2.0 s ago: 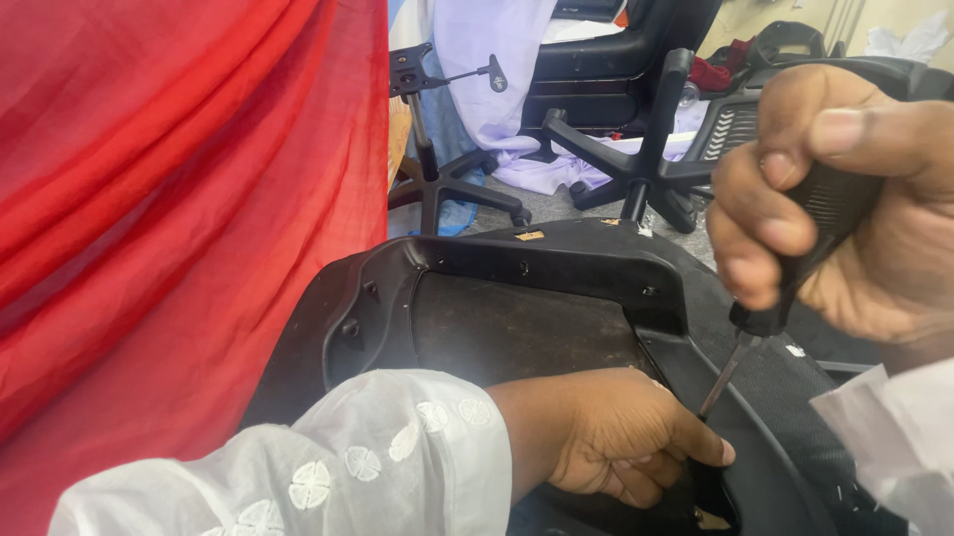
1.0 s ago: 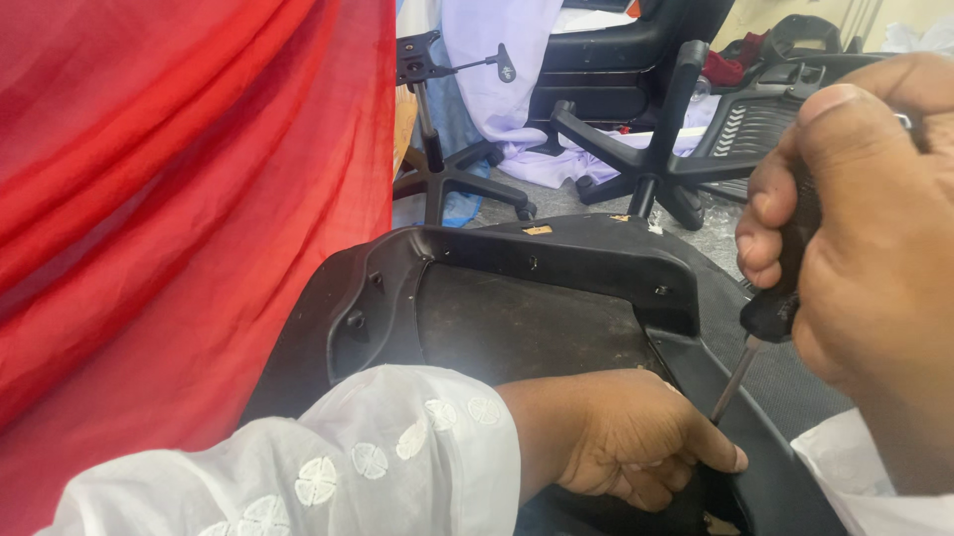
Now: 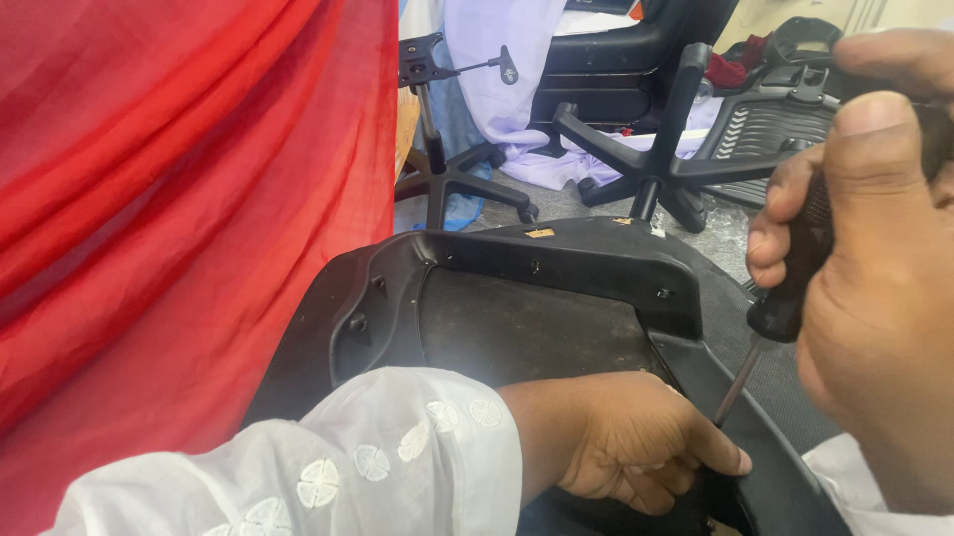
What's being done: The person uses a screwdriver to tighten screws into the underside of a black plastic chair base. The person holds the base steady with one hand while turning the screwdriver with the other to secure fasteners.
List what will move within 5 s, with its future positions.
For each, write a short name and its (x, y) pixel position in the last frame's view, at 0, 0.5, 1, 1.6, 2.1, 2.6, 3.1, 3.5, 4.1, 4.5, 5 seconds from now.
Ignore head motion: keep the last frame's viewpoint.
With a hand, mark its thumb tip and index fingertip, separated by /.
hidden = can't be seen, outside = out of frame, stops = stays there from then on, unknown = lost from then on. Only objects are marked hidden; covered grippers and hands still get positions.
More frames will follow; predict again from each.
black-handled screwdriver: (794, 280) (797, 281) (797, 293) (808, 281) (821, 294) (796, 285) (822, 295) (822, 287) (823, 294) (833, 296) (813, 290)
left hand: (746, 462)/(715, 450) (750, 466)/(716, 450) (745, 461)/(715, 448) (750, 463)/(712, 444) (754, 469)/(721, 450) (747, 452)/(719, 444) (750, 456)/(718, 444) (747, 441)/(717, 440) stops
right hand: (868, 109)/(833, 86) (852, 122)/(822, 158) (866, 141)/(810, 145) (860, 142)/(813, 99) (825, 170)/(836, 170) (831, 170)/(789, 163) (831, 161)/(835, 173) (886, 139)/(822, 190) (882, 115)/(864, 123) (931, 124)/(814, 178) (900, 130)/(849, 157)

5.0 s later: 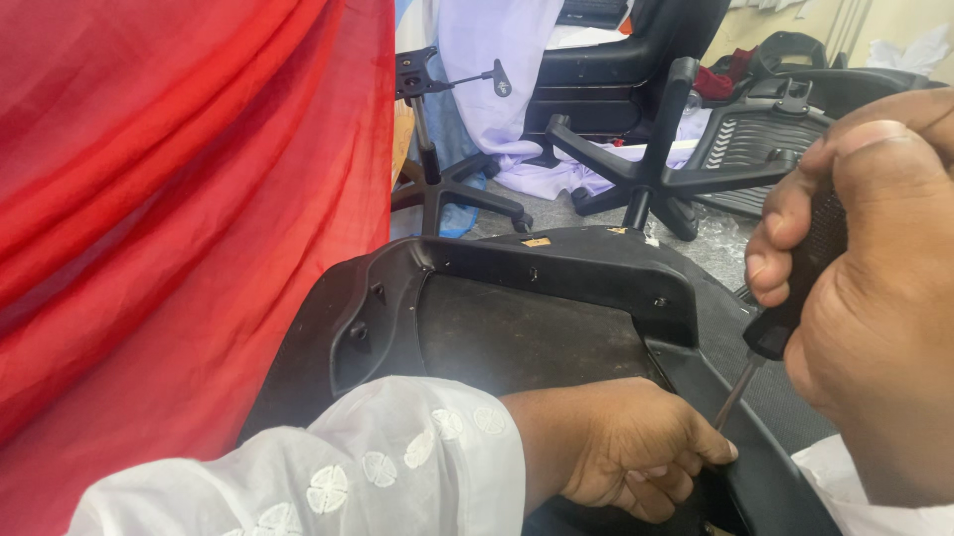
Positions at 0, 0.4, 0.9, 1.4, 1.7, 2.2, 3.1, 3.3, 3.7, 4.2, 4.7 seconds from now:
black-handled screwdriver: (792, 295) (796, 298) (812, 293) (813, 285) (799, 297) (799, 286) (792, 280) (804, 284) (787, 293) (766, 275) (784, 294)
right hand: (865, 143)/(820, 168) (835, 156)/(805, 201) (869, 112)/(864, 122) (869, 129)/(832, 178) (822, 142)/(814, 193) (866, 119)/(781, 168) (889, 100)/(771, 141) (847, 107)/(793, 179) (824, 140)/(791, 199) (838, 90)/(718, 146) (845, 140)/(791, 190)

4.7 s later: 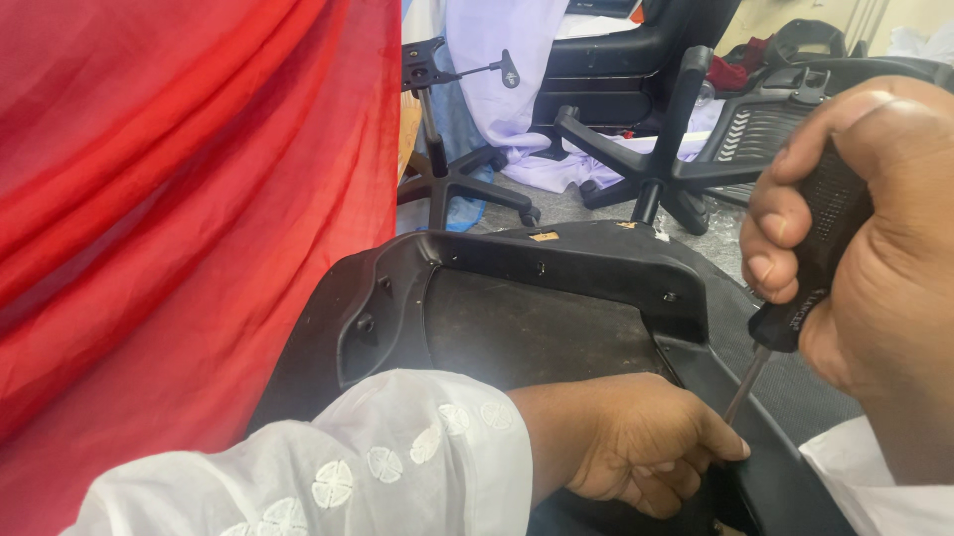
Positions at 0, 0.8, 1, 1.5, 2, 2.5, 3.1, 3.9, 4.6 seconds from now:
black-handled screwdriver: (799, 286) (786, 292) (786, 289) (782, 273) (788, 266) (787, 275) (826, 278) (783, 258) (771, 279)
right hand: (866, 126)/(808, 179) (805, 138)/(796, 168) (823, 118)/(816, 128) (841, 102)/(774, 179) (874, 92)/(790, 141) (863, 132)/(814, 179) (893, 109)/(831, 150) (886, 75)/(758, 133) (874, 155)/(763, 192)

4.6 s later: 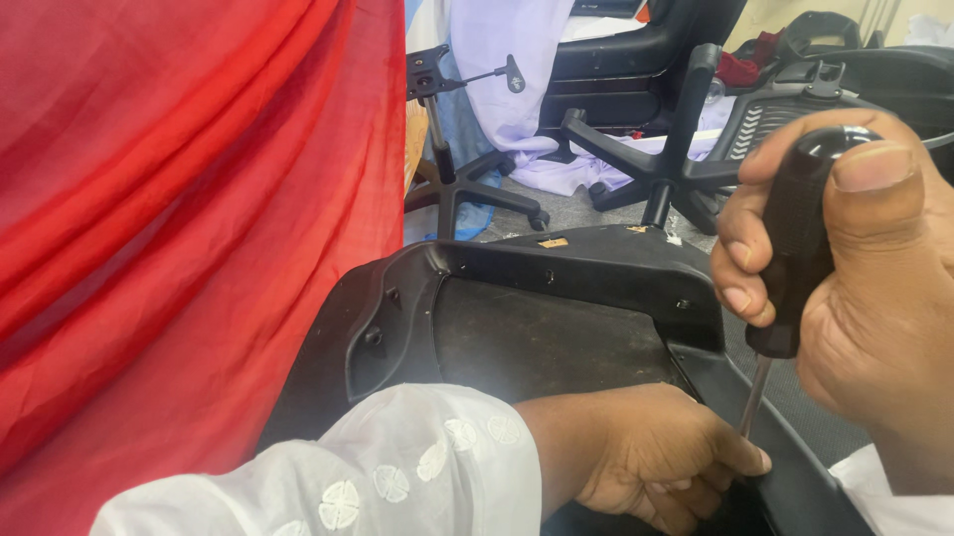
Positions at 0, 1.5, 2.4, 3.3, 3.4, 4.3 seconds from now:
black-handled screwdriver: (787, 290) (816, 284) (779, 259) (662, 274) (663, 275) (693, 258)
left hand: (767, 462)/(734, 462) (766, 461)/(731, 461) (581, 268)/(606, 307) (538, 209)/(670, 243) (536, 210)/(669, 246) (549, 216)/(672, 261)
right hand: (894, 163)/(776, 199) (896, 144)/(812, 160) (703, 189)/(679, 190) (624, 307)/(632, 298) (625, 306)/(635, 297) (658, 301)/(664, 288)

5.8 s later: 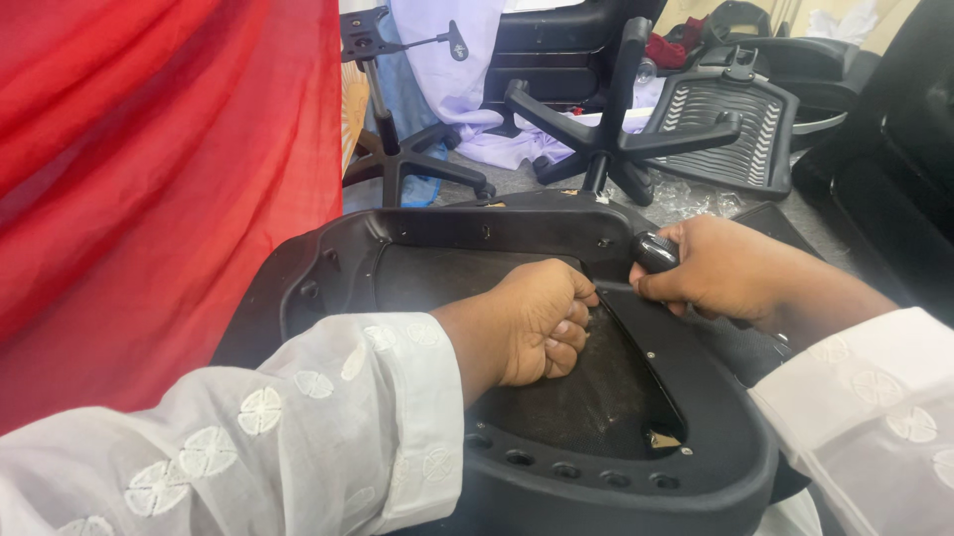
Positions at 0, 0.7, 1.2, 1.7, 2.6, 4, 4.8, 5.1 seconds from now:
black-handled screwdriver: (683, 272) (667, 283) (643, 285) (643, 294) (646, 291) (670, 292) (671, 295) (679, 295)
left hand: (593, 293)/(581, 295) (611, 302)/(591, 303) (616, 315)/(615, 321) (623, 314)/(616, 329) (609, 313)/(613, 317) (612, 315)/(605, 310) (607, 309)/(612, 317) (606, 307)/(612, 318)
right hand: (633, 290)/(643, 290) (640, 302)/(650, 296) (626, 308)/(630, 288) (626, 323)/(626, 311) (618, 310)/(627, 304) (636, 315)/(619, 299) (649, 326)/(631, 311) (647, 329)/(621, 314)

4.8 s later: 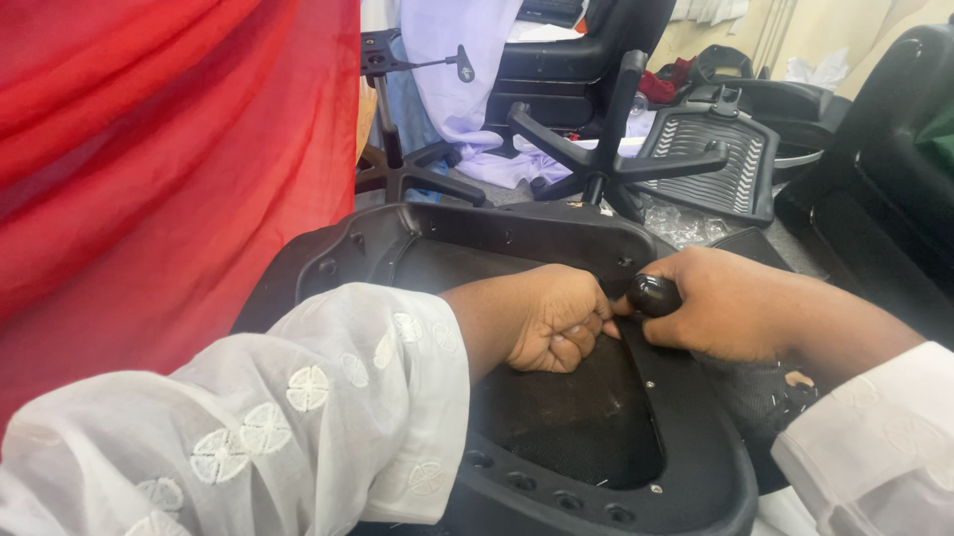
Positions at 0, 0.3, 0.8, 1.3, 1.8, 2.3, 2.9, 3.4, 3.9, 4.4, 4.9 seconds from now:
black-handled screwdriver: (671, 305) (679, 305) (694, 320) (789, 164) (649, 150) (640, 160) (644, 160) (654, 164) (651, 165) stops
right hand: (649, 334)/(630, 319) (647, 336)/(621, 321) (638, 343)/(619, 323) (823, 33)/(768, 70) (654, 67)/(644, 23) (640, 80)/(630, 41) (645, 79)/(633, 43) (647, 87)/(661, 13) (639, 106)/(667, 26) (627, 141)/(650, 32) (633, 143)/(655, 23)

